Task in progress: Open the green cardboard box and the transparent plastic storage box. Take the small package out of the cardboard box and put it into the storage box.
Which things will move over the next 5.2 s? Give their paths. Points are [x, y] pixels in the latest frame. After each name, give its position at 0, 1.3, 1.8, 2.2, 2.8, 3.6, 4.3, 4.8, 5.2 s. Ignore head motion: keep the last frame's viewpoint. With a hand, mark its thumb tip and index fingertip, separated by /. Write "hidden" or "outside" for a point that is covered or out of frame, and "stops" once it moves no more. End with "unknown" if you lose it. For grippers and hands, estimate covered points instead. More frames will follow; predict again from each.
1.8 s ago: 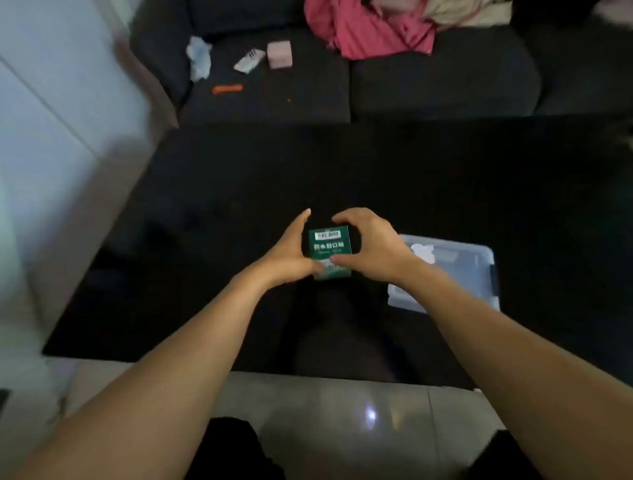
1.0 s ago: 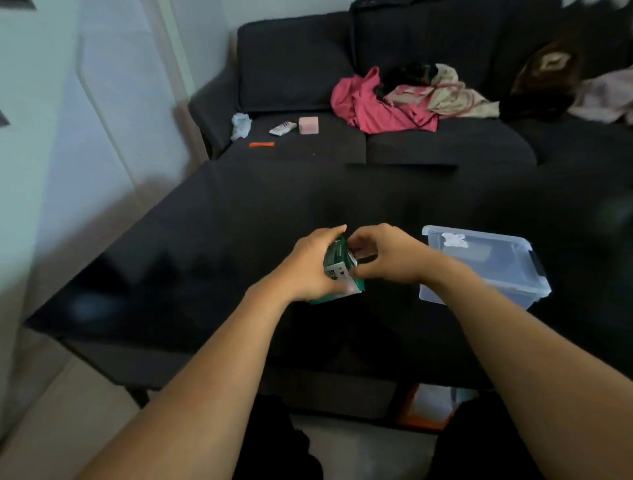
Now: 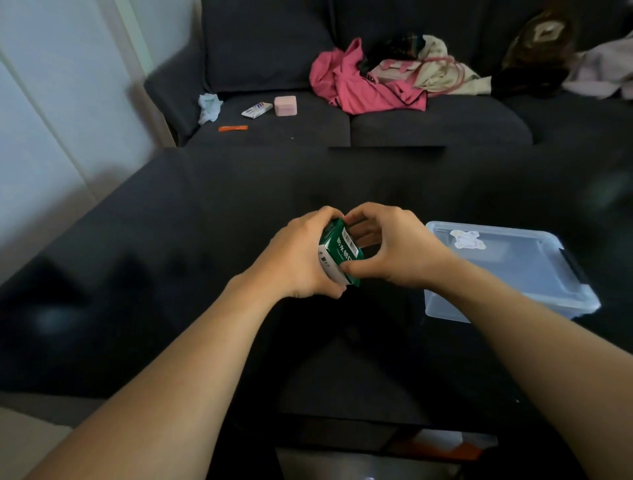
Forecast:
green and white cardboard box: [338, 255] [316, 249] [312, 249] [312, 249] [312, 249] [312, 249] [298, 252] [309, 253] [316, 256]
transparent plastic storage box: [504, 285] [504, 285] [457, 300] [430, 297] [430, 297] [430, 280] stops
transparent lid with white sticker: [508, 263] [508, 263] [460, 267] [434, 261] [434, 257] [541, 268] stops
left hand: [348, 292]/[351, 225] [343, 250]/[300, 212] [409, 233]/[381, 219] [359, 237]/[362, 257] [371, 206]/[390, 248] [281, 199]/[267, 186] [295, 220]/[281, 226] [269, 215]/[268, 204] [286, 222]/[291, 192]
right hand: [343, 268]/[341, 221] [394, 182]/[388, 192] [430, 225]/[458, 214] [478, 230]/[483, 253] [426, 292]/[437, 210] [375, 208]/[375, 198] [329, 207]/[318, 205] [329, 210]/[318, 204] [319, 217]/[317, 215]

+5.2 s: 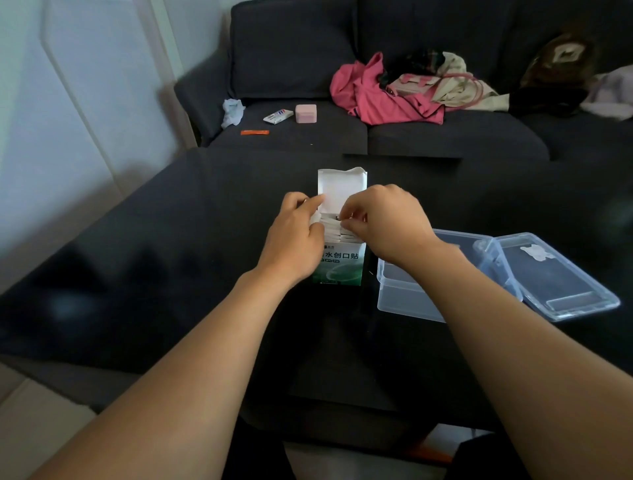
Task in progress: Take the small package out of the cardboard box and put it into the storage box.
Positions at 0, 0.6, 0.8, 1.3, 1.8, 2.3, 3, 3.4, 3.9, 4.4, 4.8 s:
green and white cardboard box: [340, 252] [342, 256] [343, 256] [344, 255] [343, 256] [370, 247] stops
small bunch of bandage packets: hidden hidden hidden hidden [340, 217] [362, 188] [414, 230] [417, 205] [428, 202] [452, 208] [432, 211]
left hand: [312, 220]/[318, 192] [325, 218]/[319, 191] [322, 222]/[319, 191] [325, 227]/[321, 193] [333, 217]/[321, 199] [347, 181]/[347, 187] [395, 198]/[430, 225] [390, 176]/[428, 199] [446, 192]/[452, 204] [439, 232]/[450, 227] [444, 224]/[425, 216]
right hand: [344, 217]/[341, 215] [343, 222]/[343, 226] [344, 228]/[341, 230] [344, 230]/[344, 233] [347, 195]/[351, 200] [382, 151]/[377, 155] [419, 202]/[412, 184] [466, 190]/[456, 184] [444, 231]/[440, 221] [419, 197]/[419, 179] [440, 196]/[428, 198]

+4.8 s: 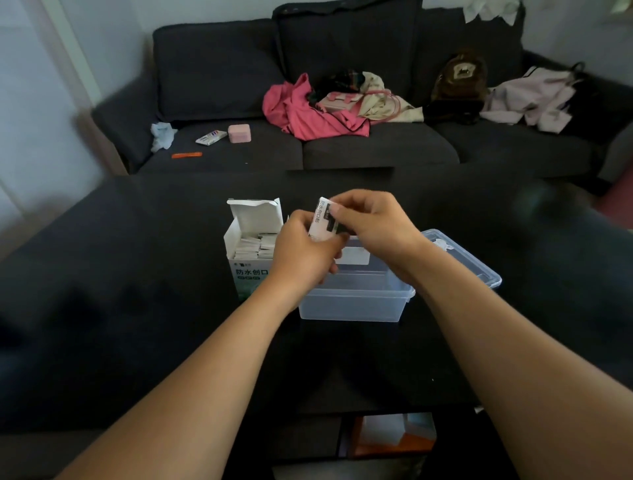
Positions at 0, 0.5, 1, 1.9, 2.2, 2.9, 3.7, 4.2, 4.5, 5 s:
green and white cardboard box: [252, 267] [252, 267] [252, 267] [252, 267] [245, 273] [248, 277] [250, 278] [245, 279] [243, 278] [254, 270]
small bunch of bandage packets: [324, 222] [323, 225] [320, 286] [315, 298] stops
small bunch of bandage packets: hidden hidden hidden hidden hidden hidden hidden [258, 242] [262, 233] [266, 222]
left hand: [343, 231]/[327, 226] [343, 249]/[324, 231] [301, 289]/[305, 276] [274, 263]/[285, 249] [248, 231]/[233, 221] [241, 249]/[235, 232] [243, 253]/[238, 236] [250, 248]/[229, 221] [255, 244]/[233, 211] [256, 220]/[249, 215]
right hand: [334, 207]/[325, 209] [330, 225]/[322, 225] [319, 285]/[325, 275] [322, 272]/[329, 268] [248, 233]/[248, 233] [262, 251]/[258, 251] [267, 251]/[263, 252] [261, 226]/[263, 230] [269, 209]/[270, 213] [275, 189]/[275, 195]

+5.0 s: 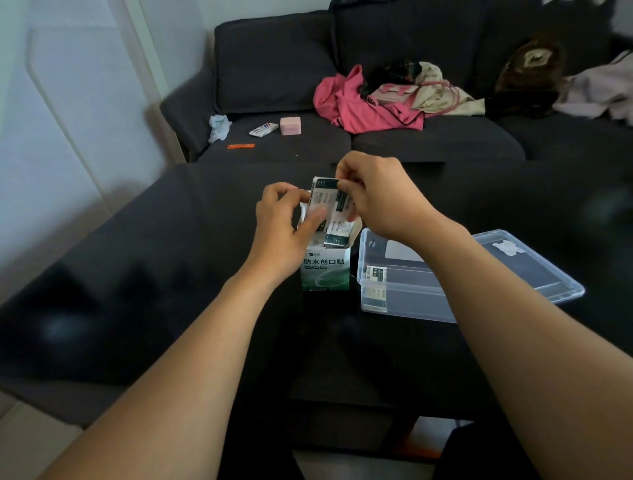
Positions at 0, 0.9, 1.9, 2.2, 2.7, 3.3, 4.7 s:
small bunch of bandage packets: [331, 211] [340, 205] [398, 211] [385, 205] [406, 236] [402, 246] [387, 230]
left hand: [322, 209]/[313, 204] [329, 206]/[327, 207] [387, 211]/[400, 213] [391, 211]/[400, 205] [405, 212]/[442, 240] [440, 210]/[440, 245] [415, 248]/[413, 240]
right hand: [344, 179]/[344, 185] [375, 169]/[364, 170] [432, 178]/[410, 175] [432, 194]/[415, 183] [424, 186]/[403, 181] [407, 205]/[381, 194] [378, 227]/[369, 231]

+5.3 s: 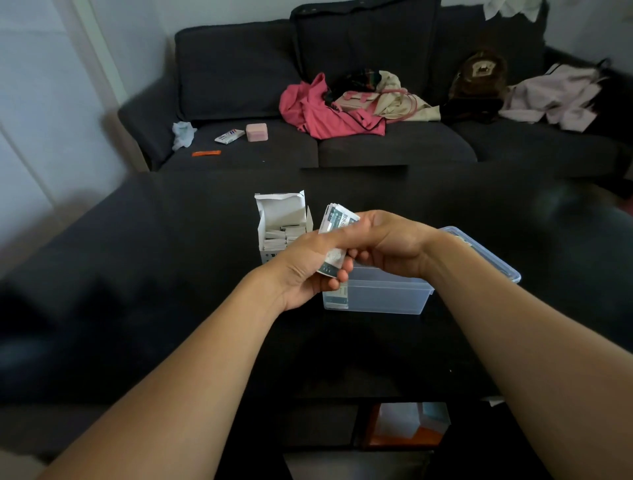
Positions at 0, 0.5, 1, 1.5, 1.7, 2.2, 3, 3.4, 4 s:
small bunch of bandage packets: [335, 239] [327, 236] [327, 236] [347, 269] [341, 277] [338, 283] stops
left hand: [367, 216]/[360, 251] [312, 198]/[347, 233] [313, 198]/[347, 246] [320, 258]/[314, 279] [322, 263]/[319, 279] [326, 265]/[323, 281] [328, 265]/[325, 281] [326, 264]/[323, 276] [326, 262]/[322, 282]
right hand: [331, 243]/[327, 243] [318, 237]/[320, 240] [319, 235]/[315, 240] [337, 272]/[345, 269] [332, 279]/[344, 279] [330, 275]/[346, 277] [337, 279]/[347, 278] [338, 274]/[351, 274] [349, 272]/[347, 271]

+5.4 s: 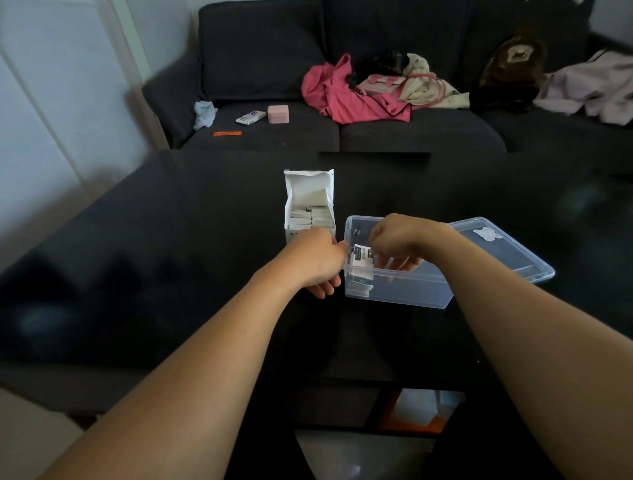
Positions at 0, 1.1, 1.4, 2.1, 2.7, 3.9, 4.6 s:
green and white cardboard box: [309, 224] [309, 224] [309, 224] [310, 241] [313, 241] [326, 245] [326, 245]
left hand: [345, 240]/[343, 264] [348, 239]/[344, 261] [331, 220]/[326, 249] [300, 211]/[298, 185] [289, 214]/[298, 208] [324, 188]/[334, 177] [355, 182]/[359, 186]
right hand: [375, 255]/[369, 253] [358, 262]/[371, 261] [359, 235]/[369, 238] [316, 214]/[308, 217] [320, 216]/[315, 210] [367, 166]/[364, 166] [381, 189]/[378, 189]

